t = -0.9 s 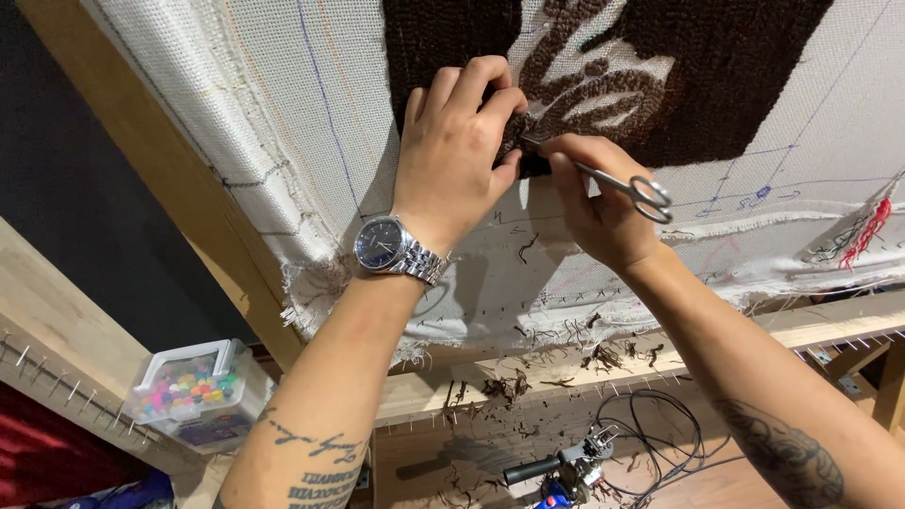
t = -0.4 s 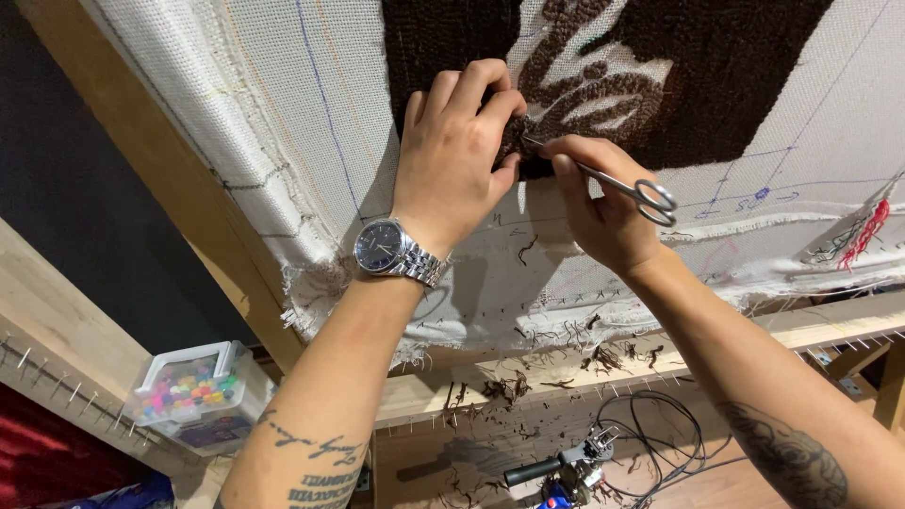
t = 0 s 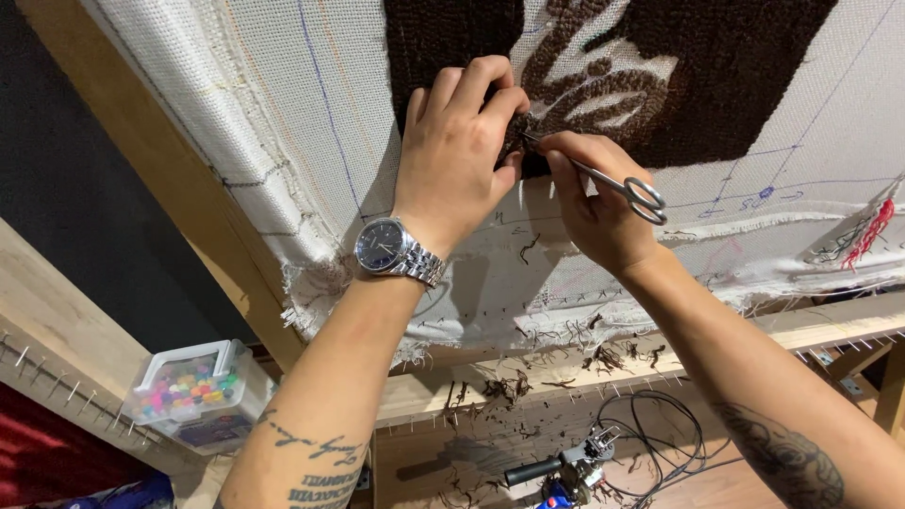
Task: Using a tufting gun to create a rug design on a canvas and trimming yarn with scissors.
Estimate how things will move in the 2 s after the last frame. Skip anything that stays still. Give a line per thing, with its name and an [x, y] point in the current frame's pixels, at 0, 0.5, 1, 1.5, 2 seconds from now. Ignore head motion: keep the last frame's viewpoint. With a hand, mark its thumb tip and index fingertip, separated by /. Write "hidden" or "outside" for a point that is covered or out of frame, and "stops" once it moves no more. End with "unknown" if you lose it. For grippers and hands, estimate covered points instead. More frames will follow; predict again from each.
small metal scissors: [604, 178] [597, 175] [584, 158] [637, 170] [621, 177]
left hand: [513, 158]/[518, 113] [503, 161]/[520, 115] [489, 165]/[518, 110] [519, 153]/[523, 111] [522, 144]/[523, 111]
right hand: [557, 151]/[545, 145] [551, 149]/[542, 141] [537, 141]/[534, 132] [585, 147]/[568, 138] [568, 154]/[553, 141]

